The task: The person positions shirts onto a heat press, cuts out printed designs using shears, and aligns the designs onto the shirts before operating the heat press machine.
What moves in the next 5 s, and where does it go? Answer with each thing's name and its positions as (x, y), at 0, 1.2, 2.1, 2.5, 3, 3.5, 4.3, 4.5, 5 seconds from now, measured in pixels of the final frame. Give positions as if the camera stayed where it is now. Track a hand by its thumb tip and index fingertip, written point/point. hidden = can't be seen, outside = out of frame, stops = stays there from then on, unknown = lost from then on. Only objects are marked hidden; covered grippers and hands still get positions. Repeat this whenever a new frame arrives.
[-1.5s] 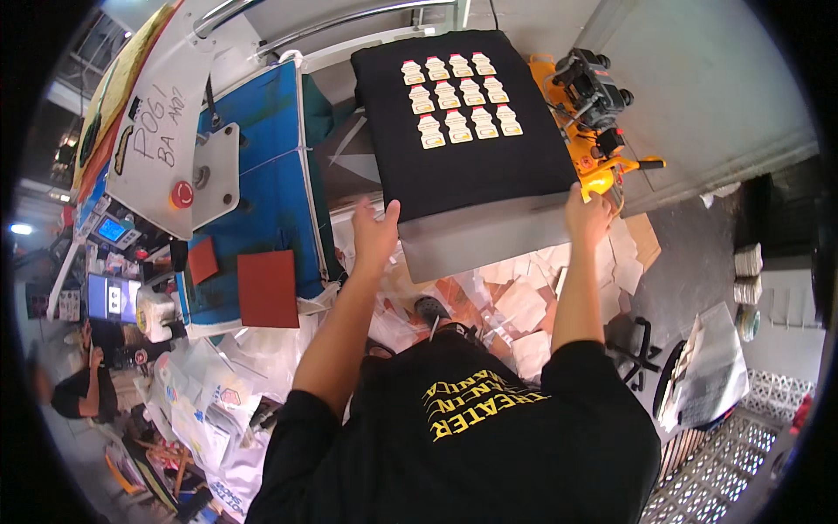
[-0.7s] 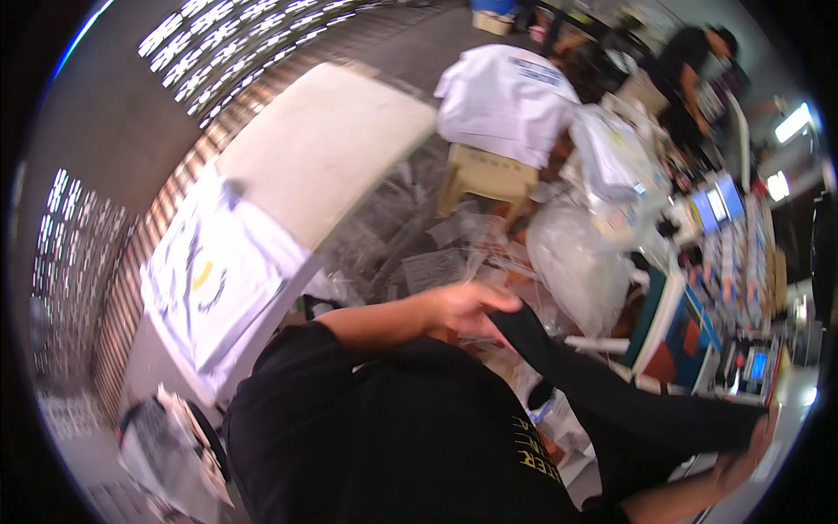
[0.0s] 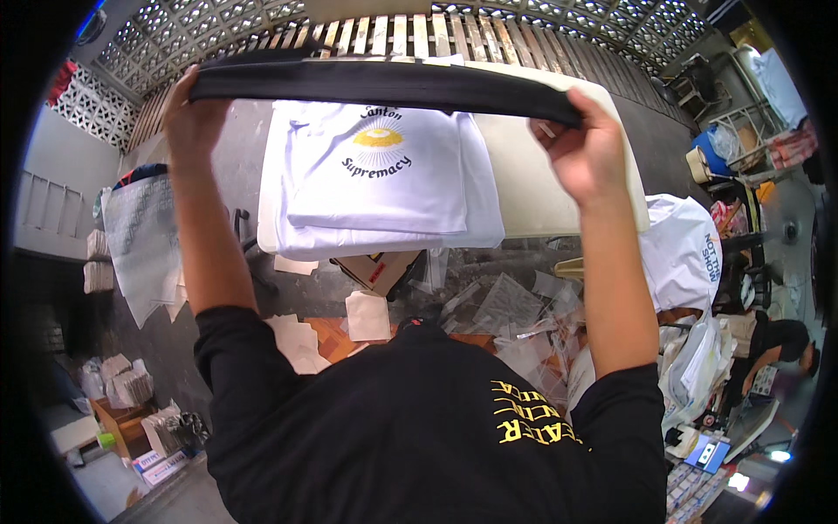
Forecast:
black T-shirt with bottle print: (386, 85) (374, 145) (384, 150) (403, 149) (403, 149) (403, 149) hidden hidden hidden
left hand: (183, 80)/(203, 64) (291, 209)/(292, 212) (311, 215)/(305, 201) (419, 184)/(401, 161) (508, 354)/(515, 342) (535, 355)/(532, 349) (590, 363)/(589, 353) (591, 365)/(592, 356) (590, 385)/(589, 376)
right hand: (575, 91)/(564, 95) (460, 214)/(465, 221) (464, 236)/(476, 241) (556, 374)/(560, 377) (482, 448)/(482, 449) (608, 513)/(612, 513) outside outside outside

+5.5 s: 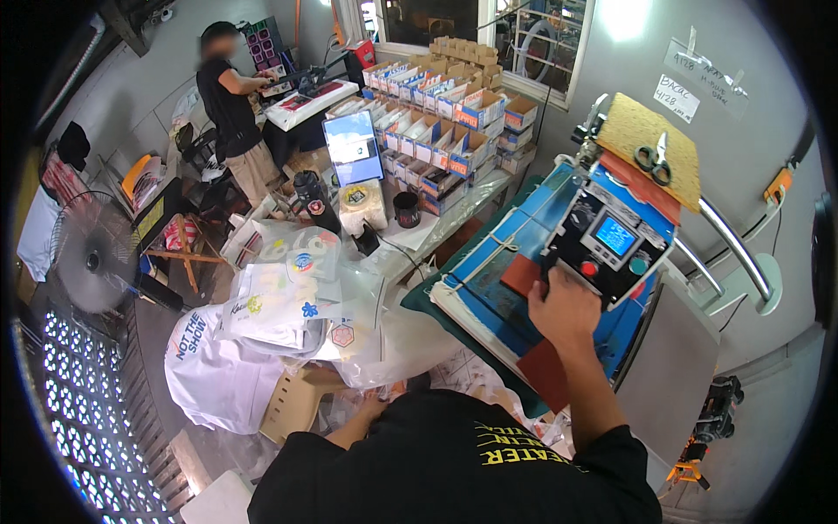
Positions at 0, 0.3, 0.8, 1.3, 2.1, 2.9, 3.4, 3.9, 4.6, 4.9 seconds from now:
dark green T-shirt: (465, 341) (465, 341) (465, 341) (533, 272) (648, 411) (547, 463) (475, 329) (513, 307) (519, 275) (525, 281)
blue and white heat press head: (579, 249) (625, 286) (685, 334) (723, 351) (707, 354) stops
left hand: (388, 400)/(384, 401) (381, 385)/(378, 393) (457, 248)/(471, 272) (518, 186)/(518, 200) (622, 352)/(672, 301) (445, 357)/(473, 336) (402, 215)/(399, 222) (500, 269)/(502, 267) (597, 313)/(592, 307) (555, 343)/(557, 338)
right hand: (540, 282)/(554, 282) (592, 328)/(606, 339) (678, 380)/(685, 393) (695, 437)/(720, 440) (784, 413)/(784, 396) outside (637, 410)/(628, 403) (596, 331)/(601, 351) (597, 321)/(593, 321) (597, 311)/(588, 300)

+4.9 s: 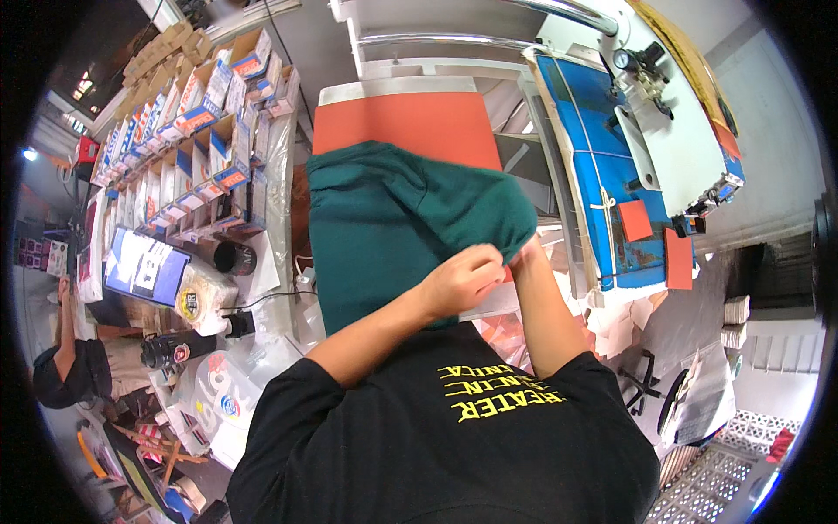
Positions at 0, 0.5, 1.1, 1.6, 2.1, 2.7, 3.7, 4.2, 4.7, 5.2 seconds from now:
dark green T-shirt: (399, 223) (333, 233) (275, 207) (293, 154) (313, 139) (355, 164) (340, 180) (360, 171) stops
left hand: (493, 276)/(493, 273) (272, 219)/(263, 219) (233, 170)/(232, 168) (251, 149)/(250, 146) (281, 115)/(281, 118) (327, 211)/(326, 207) (309, 141)/(309, 136) (320, 146)/(325, 135) (362, 182)/(363, 155) (381, 192)/(380, 161)
right hand: (502, 196)/(482, 190) (371, 197)/(359, 180) (344, 128)/(347, 132) (371, 89)/(375, 97) (387, 76)/(397, 70) (426, 201)/(417, 201) (348, 177)/(380, 135) (357, 170)/(386, 134) (410, 224)/(408, 195) (506, 182)/(508, 170)

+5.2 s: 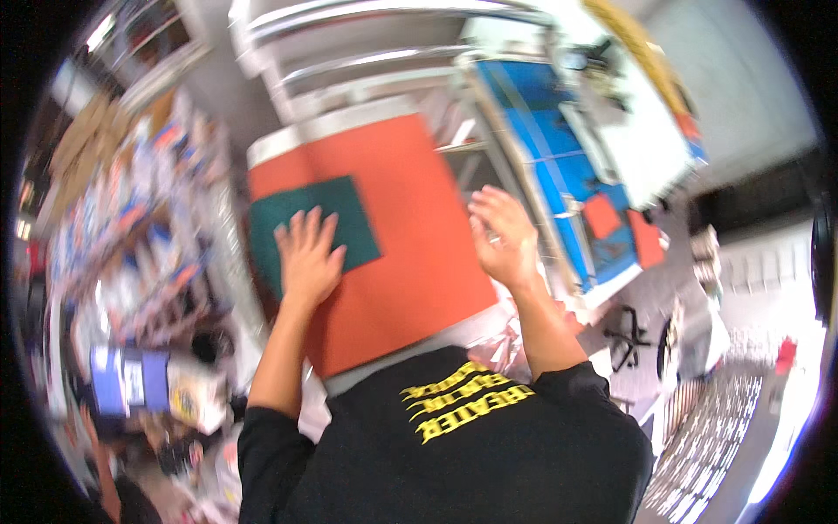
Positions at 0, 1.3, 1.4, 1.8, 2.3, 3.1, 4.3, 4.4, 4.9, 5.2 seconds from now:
black-handled shears: hidden hidden hidden (373, 353) (357, 370) (390, 354) (393, 354) (392, 355) (396, 328) (436, 269)
round colorful logo transfer: hidden (263, 479) (264, 484) (218, 434) (270, 354) (312, 320) (331, 336) (331, 340) (356, 379) (363, 307)
left hand: (342, 250)/(332, 217) (261, 483)/(250, 498) (263, 485)/(252, 497) (205, 444)/(198, 427) (248, 357)/(249, 328) (289, 320)/(295, 294) (311, 334)/(316, 313) (315, 338)/(319, 323) (349, 364)/(347, 349) (321, 366)/(332, 328)

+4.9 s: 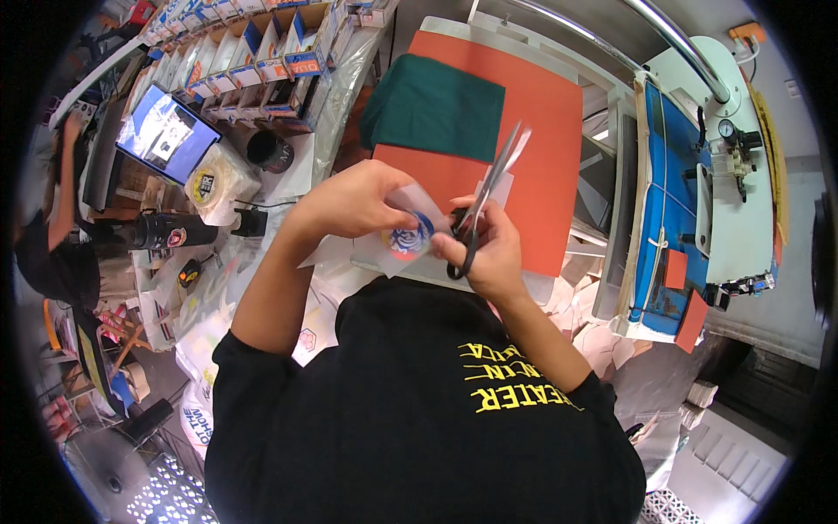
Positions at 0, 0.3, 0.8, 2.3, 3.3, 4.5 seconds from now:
black-handled shears: (479, 210) (555, 176) (467, 232) (474, 248) (487, 236) (487, 244)
round colorful logo transfer: (409, 233) (472, 165) (447, 120) (433, 179) (459, 153) (466, 172)
left hand: (415, 212)/(419, 202) (400, 184)/(429, 167) (436, 117)/(449, 104) (436, 177)/(448, 172) (466, 149)/(473, 139) (476, 160)/(484, 158)
right hand: (441, 235)/(456, 205) (501, 177)/(524, 160) (444, 266)/(456, 227) (456, 278)/(464, 252) (458, 264)/(473, 243) (462, 274)/(472, 249)

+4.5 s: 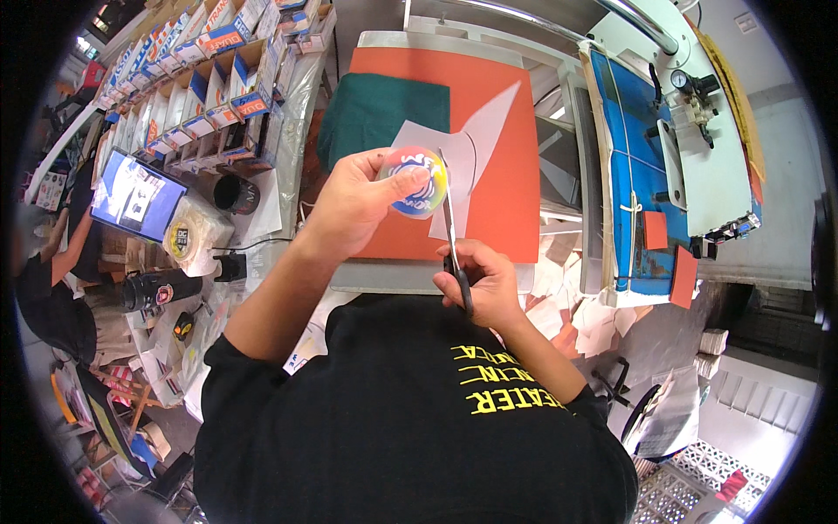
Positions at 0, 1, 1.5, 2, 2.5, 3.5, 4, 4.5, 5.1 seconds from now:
black-handled shears: (453, 246) (471, 267) (529, 359) (531, 375) (763, 249) hidden hidden hidden hidden
round colorful logo transfer: (414, 182) (416, 212) (533, 294) (544, 319) (459, 218) (387, 178) (430, 202) (438, 175) (459, 166)
left hand: (420, 169)/(431, 165) (418, 222)/(420, 210) (532, 305)/(530, 291) (543, 329)/(538, 318) (467, 220)/(472, 216) (367, 171)/(374, 169) (409, 183)/(412, 179) (417, 177)/(420, 177) (430, 173)/(432, 162)
right hand: (434, 280)/(440, 254) (459, 302)/(463, 277) (509, 375)/(522, 360) (514, 383)/(528, 375) (764, 253)/(773, 237) (463, 204)/(473, 189) (463, 208)/(461, 203) (463, 188)/(462, 183) (467, 158)/(457, 157)

